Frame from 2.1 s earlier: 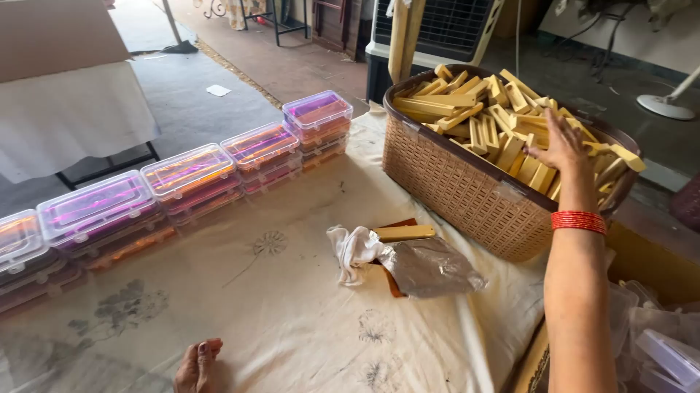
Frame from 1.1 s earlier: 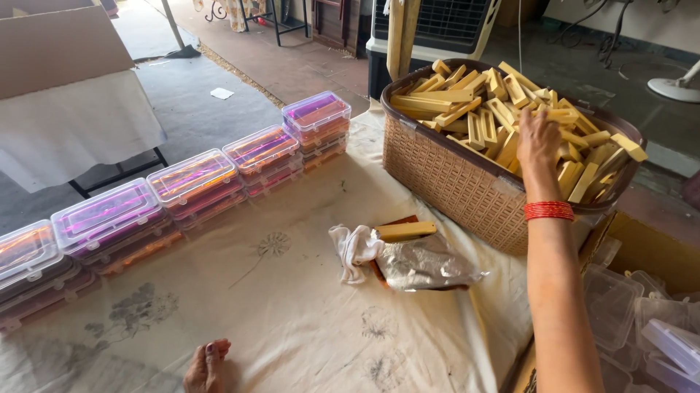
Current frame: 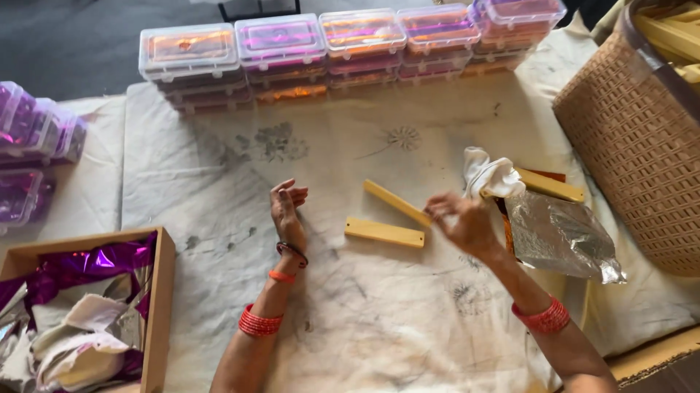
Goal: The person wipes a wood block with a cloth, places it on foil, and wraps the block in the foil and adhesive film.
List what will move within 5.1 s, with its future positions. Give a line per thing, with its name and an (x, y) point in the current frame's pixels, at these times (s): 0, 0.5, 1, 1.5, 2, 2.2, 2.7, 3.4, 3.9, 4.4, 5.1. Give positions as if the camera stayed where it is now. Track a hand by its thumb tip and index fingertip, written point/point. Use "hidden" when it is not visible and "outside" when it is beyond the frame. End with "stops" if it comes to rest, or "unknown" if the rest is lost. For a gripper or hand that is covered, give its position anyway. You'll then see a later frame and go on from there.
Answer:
slotted yellow wood block: (385, 233) (385, 233) (385, 234) (358, 227) (351, 234) (355, 244) (358, 249) (358, 243) (355, 242) (353, 259) (350, 247)
white wiping cloth: (490, 177) (476, 167) (454, 165) (339, 266) (331, 260) (345, 218) (357, 211) (348, 259) (348, 259) (350, 216) (344, 265)
left hand: (282, 191)/(292, 181) (296, 192)/(307, 187) (398, 246)/(396, 220) (347, 222)/(361, 213) (339, 227)/(355, 221) (344, 229)/(363, 228) (319, 224)/(367, 224) (314, 227)/(365, 225) (318, 229)/(369, 223) (339, 232)/(358, 225) (341, 233)/(339, 207)
right hand: (428, 210)/(431, 202) (472, 182)/(474, 163) (465, 170)/(469, 150) (376, 260)/(355, 253) (355, 266)/(340, 255) (364, 231)/(354, 222) (366, 241)/(355, 224) (359, 285)/(346, 276) (356, 287)/(345, 277) (373, 225)/(362, 209) (350, 295)/(330, 289)

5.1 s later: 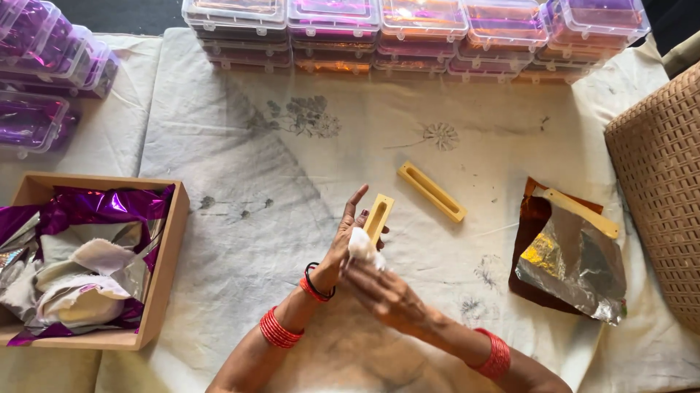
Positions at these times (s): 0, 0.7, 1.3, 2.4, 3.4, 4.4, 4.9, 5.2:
slotted yellow wood block: (372, 233) (376, 246) (379, 250) (373, 247) (377, 252) (374, 248) stops
white wiping cloth: (364, 249) (379, 230) (404, 217) (395, 221) (402, 218) (393, 228) stops
left hand: (366, 216)/(368, 190) (375, 222)/(386, 211) (384, 224)/(396, 215) (381, 220)/(392, 207) (385, 220)/(397, 205) (382, 220)/(394, 204) (385, 217)/(398, 202) (384, 212)/(397, 197)
right hand: (364, 279)/(345, 269) (378, 255)/(371, 241) (410, 225)/(410, 202) (398, 239)/(394, 219) (409, 234)/(410, 207) (397, 246)/(388, 223) (402, 241)/(402, 215) (388, 258)/(372, 241)

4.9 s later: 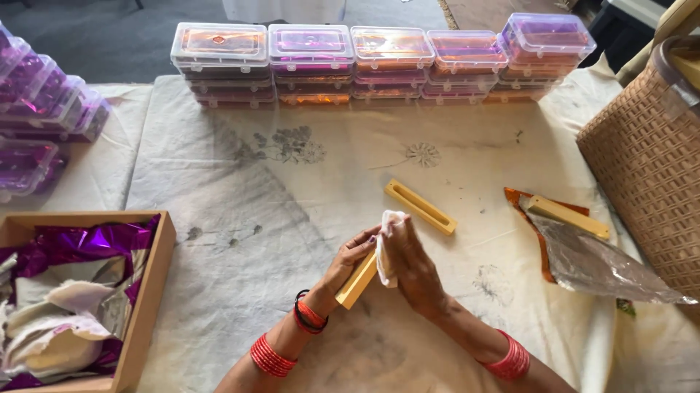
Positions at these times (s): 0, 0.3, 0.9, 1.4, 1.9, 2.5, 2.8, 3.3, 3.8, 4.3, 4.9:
slotted yellow wood block: (365, 271) (366, 268) (357, 248) (373, 261) (373, 270) (365, 261) (372, 259) (368, 260) (370, 261) (371, 266) (370, 276)
white wiping cloth: (387, 245) (383, 243) (393, 231) (417, 217) (399, 237) (406, 238) (350, 285) (353, 268) (355, 263) (355, 267) (387, 229)
left hand: (373, 240)/(385, 225) (372, 234)/(384, 220) (354, 220)/(378, 221) (383, 248)/(393, 232) (391, 260)/(399, 244) (372, 239)/(385, 240) (362, 235)/(381, 249) (361, 234)/(375, 228) (364, 241)/(374, 216) (366, 242)/(379, 220) (368, 249)/(380, 238)
right hand: (392, 261)/(389, 235) (380, 279)/(362, 262) (383, 250)/(380, 237) (424, 229)/(421, 212) (425, 246)/(411, 226) (428, 252)/(420, 236) (367, 307)/(355, 297) (368, 296)/(353, 288) (371, 295)/(354, 284) (371, 300)/(352, 290) (398, 263)/(383, 248)

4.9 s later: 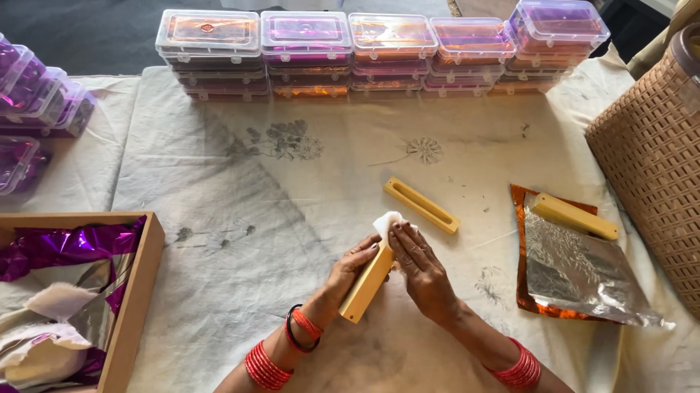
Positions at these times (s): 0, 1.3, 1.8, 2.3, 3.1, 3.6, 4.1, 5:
slotted yellow wood block: (371, 275) (379, 273) (375, 276) (371, 278) (372, 277) (343, 324) outside (392, 255)
white wiping cloth: (388, 227) (369, 268) (368, 266) (379, 249) (364, 272) (376, 254) (341, 346) (408, 235)
left hand: (369, 247)/(381, 235) (354, 225)/(401, 232) (347, 227)/(396, 236) (347, 231)/(392, 245) (342, 226)/(394, 243) (344, 226)/(399, 250) (340, 223)/(384, 231) (380, 259)/(382, 233)
right hand: (399, 263)/(383, 247) (374, 289)/(363, 281) (373, 295)/(360, 285) (370, 289)/(360, 280) (359, 314)/(347, 302) (376, 287)/(365, 278) (351, 359)/(331, 353) (407, 249)/(407, 229)

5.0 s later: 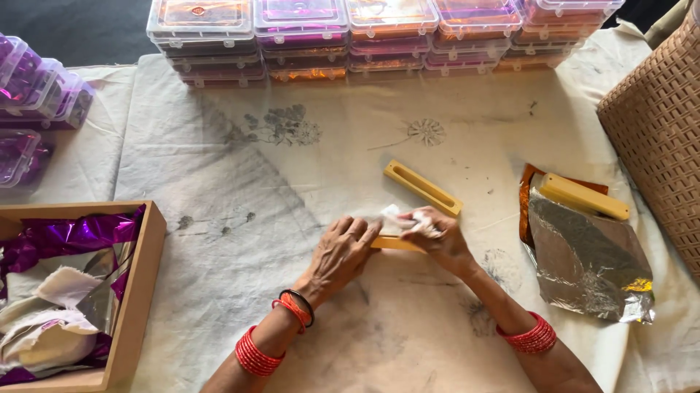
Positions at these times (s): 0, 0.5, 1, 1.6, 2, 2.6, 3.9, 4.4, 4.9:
slotted yellow wood block: (388, 242) (383, 250) (386, 254) (376, 239) (379, 247) (378, 243) stops
white wiping cloth: (405, 222) (381, 238) (385, 230) (364, 260) (382, 234) (361, 256) (361, 250) (362, 257) (364, 250)
left hand: (376, 246)/(377, 221) (376, 242)/(389, 238) (378, 247)/(391, 244) (357, 225)/(379, 222) (359, 227)/(383, 236) (355, 222)/(381, 234) (366, 228)/(383, 224) (372, 231)/(389, 226) (366, 232)/(383, 228)
right hand: (403, 236)/(404, 216) (398, 260)/(393, 243) (401, 247)/(393, 232) (375, 280)/(360, 270) (390, 259)/(376, 245) (373, 282)/(358, 273) (381, 275)/(370, 255) (374, 283)/(363, 268) (377, 272)/(365, 257)

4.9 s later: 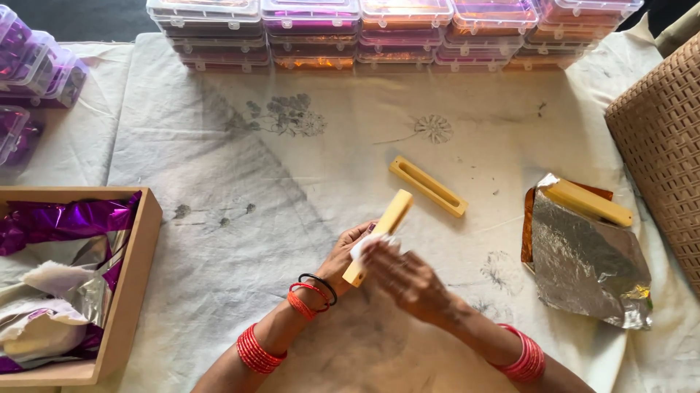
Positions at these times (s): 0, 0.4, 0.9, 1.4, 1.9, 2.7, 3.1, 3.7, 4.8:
slotted yellow wood block: (377, 237) (374, 232) (388, 245) (384, 241) (388, 242) (383, 238) (385, 233) (393, 245) (395, 244)
white wiping cloth: (369, 247) (374, 243) (414, 227) (386, 245) (377, 269) (375, 269) (400, 248) (418, 223) (406, 227)
left hand: (370, 228)/(387, 224) (357, 214)/(389, 220) (380, 235)/(395, 243) (373, 230)/(389, 239) (376, 233)/(391, 245) (374, 229)/(388, 237) (373, 228)/(392, 220) (382, 239)/(399, 229) (384, 242)/(402, 230)
right hand: (380, 270)/(370, 254) (381, 271)/(365, 258) (407, 241)/(402, 229) (389, 269)/(384, 261) (373, 299)/(370, 285) (382, 284)/(374, 275) (423, 248)/(417, 239) (427, 224)/(423, 195) (405, 242)/(397, 236)

